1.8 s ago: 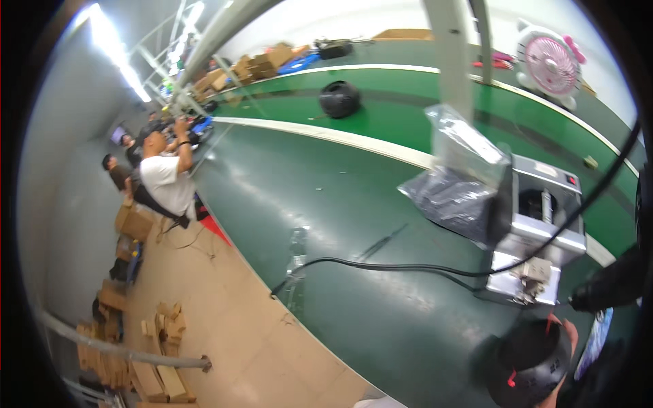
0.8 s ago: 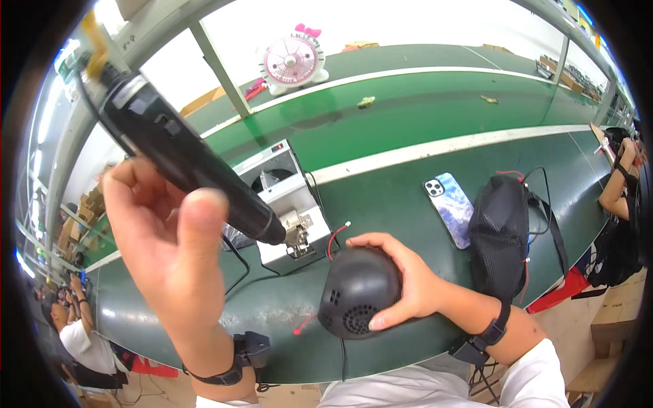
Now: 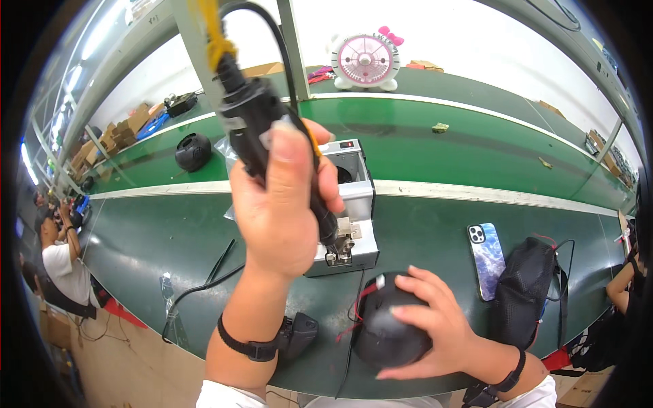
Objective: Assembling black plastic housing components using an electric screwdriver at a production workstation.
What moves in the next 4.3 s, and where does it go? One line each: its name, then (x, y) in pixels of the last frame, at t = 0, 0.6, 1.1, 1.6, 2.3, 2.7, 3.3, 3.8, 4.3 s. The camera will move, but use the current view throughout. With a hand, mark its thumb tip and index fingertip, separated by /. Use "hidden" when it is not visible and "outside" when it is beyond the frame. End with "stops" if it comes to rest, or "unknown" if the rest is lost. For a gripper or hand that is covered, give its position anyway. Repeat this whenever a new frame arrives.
black electric screwdriver: (278, 158) (280, 149) (113, 291) (155, 299) (411, 219) (452, 198) (225, 162) (267, 164) (264, 163)
round black plastic housing: (393, 321) (396, 330) (388, 352) (384, 357) (376, 358) (376, 357) stops
left hand: (270, 120)/(322, 136) (266, 106)/(330, 141) (166, 161)/(273, 177) (284, 221)/(366, 235) (346, 255)/(414, 223) (397, 243)/(420, 209) (149, 192)/(309, 119) (248, 156)/(320, 137) (227, 164)/(310, 133)
right hand: (386, 370)/(392, 312) (397, 387)/(394, 304) outside/(388, 329) (375, 407)/(379, 369) (366, 401)/(396, 327) (387, 338)/(405, 327) (370, 407)/(384, 345) (375, 398)/(391, 321) (374, 400)/(389, 311)

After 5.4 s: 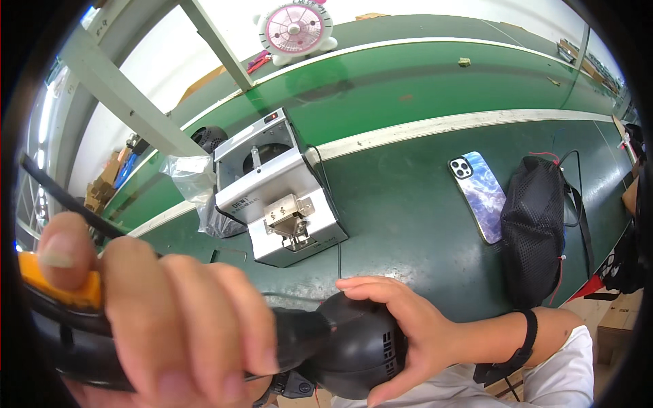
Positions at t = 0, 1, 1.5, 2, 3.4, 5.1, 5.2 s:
black electric screwdriver: (112, 337) (374, 222) (392, 179) (377, 183) (113, 302) (84, 311) (88, 286)
round black plastic housing: (355, 345) (387, 349) (383, 337) (387, 333) (363, 308) (369, 330) (357, 319)
right hand: (370, 399)/(351, 294) (399, 383)/(391, 274) (406, 369)/(405, 255) (407, 372)/(404, 251) (371, 362)/(353, 275) (365, 372)/(337, 301) (370, 371)/(341, 305)

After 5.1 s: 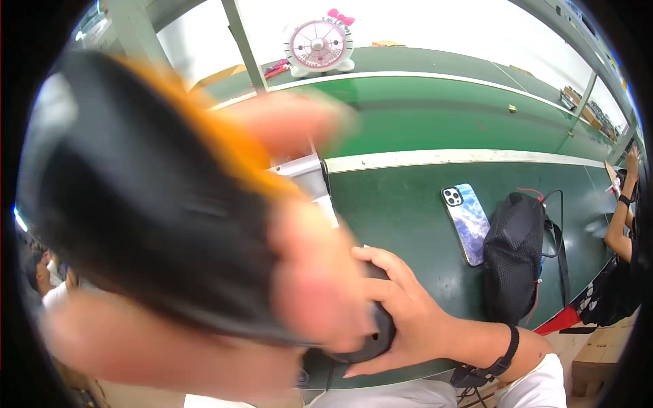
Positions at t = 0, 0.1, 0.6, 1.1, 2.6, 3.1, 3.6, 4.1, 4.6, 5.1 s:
black electric screwdriver: (168, 204) (129, 213) (230, 137) (207, 143) (223, 130) (134, 296) (127, 281) (130, 292) (136, 288) (170, 245)
round black plastic housing: (365, 321) (356, 310) (355, 310) (363, 301) (380, 294) (387, 294) (386, 299) (381, 298) (379, 297) (401, 316)
left hand: (59, 315)/(272, 106) (42, 254)/(177, 81) (220, 123)/(262, 106) (158, 130)/(241, 97) (180, 127)/(242, 99) (51, 242)/(153, 89) (48, 270)/(133, 103) (43, 245)/(120, 110) (33, 244)/(146, 99) (43, 296)/(180, 164)
right hand: (354, 365)/(343, 288) (359, 365)/(347, 291) (360, 364)/(348, 294) (367, 363)/(361, 271) (376, 345)/(373, 304) (366, 342)/(386, 309) (373, 337)/(378, 318) (378, 331)/(378, 313) (374, 361)/(367, 302) (369, 349)/(370, 287)

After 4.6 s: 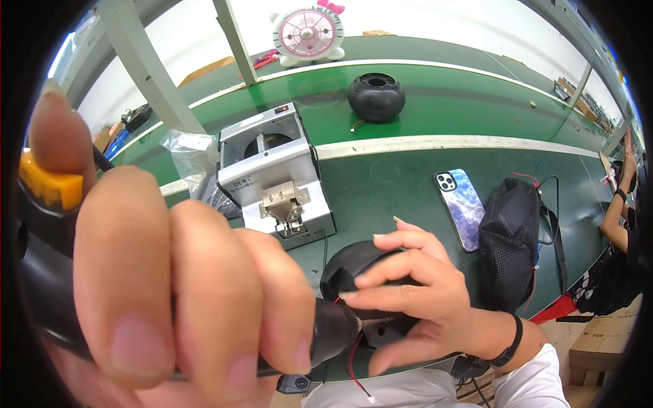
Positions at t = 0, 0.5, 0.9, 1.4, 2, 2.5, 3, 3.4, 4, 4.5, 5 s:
black electric screwdriver: (112, 296) (143, 247) (234, 158) (307, 209) (328, 238) (195, 185) (196, 143) (200, 109) stops
round black plastic housing: (367, 294) (364, 324) (365, 341) (391, 355) (366, 372) (349, 382) (388, 293) (430, 218) (385, 102) (406, 89) (406, 89)
right hand: (365, 362)/(354, 301) (360, 348)/(357, 283) (356, 349)/(350, 287) (358, 337)/(357, 291) (357, 352)/(353, 300) (341, 374)/(330, 350) (359, 356)/(350, 291) (406, 263)/(410, 194) (380, 115)/(409, 76) (401, 195)/(407, 152) unknown

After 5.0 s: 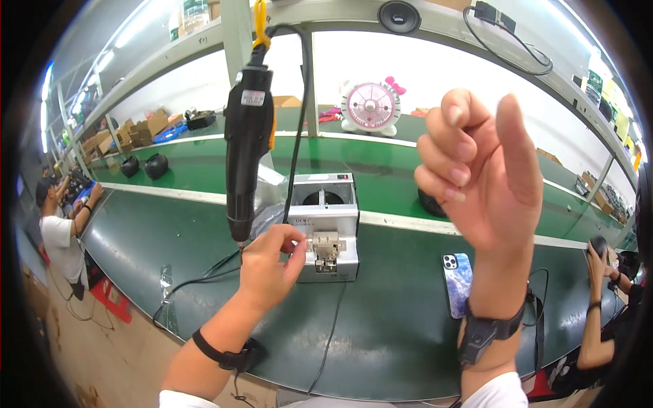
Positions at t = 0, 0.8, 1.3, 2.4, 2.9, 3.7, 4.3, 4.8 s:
left hand: (302, 243)/(296, 237) (391, 204)/(389, 197) (413, 204)/(414, 176) (430, 252)/(423, 173) (415, 215)/(412, 199) (426, 254)/(399, 210) (429, 250)/(404, 217) (423, 232)/(426, 168)
right hand: (523, 90)/(457, 119) (507, 167)/(404, 114) (533, 195)/(429, 83) (409, 215)/(315, 146) (418, 212)/(403, 189) (397, 231)/(386, 227) (405, 247)/(392, 255) (382, 255)/(413, 239)

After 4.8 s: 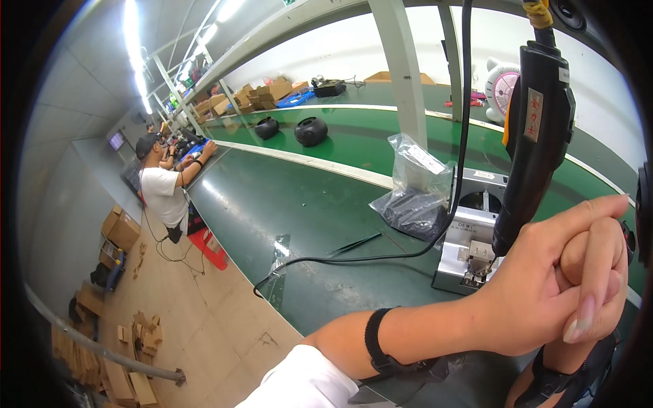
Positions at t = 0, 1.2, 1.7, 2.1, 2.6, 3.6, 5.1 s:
left hand: (602, 294)/(611, 211) (563, 242)/(602, 291) (513, 128)/(580, 265) (510, 130)/(585, 260) (590, 337)/(525, 346) (595, 352)/(543, 364) (506, 220)/(544, 239)
right hand: (573, 318)/(588, 295) (596, 234)/(504, 275) unknown

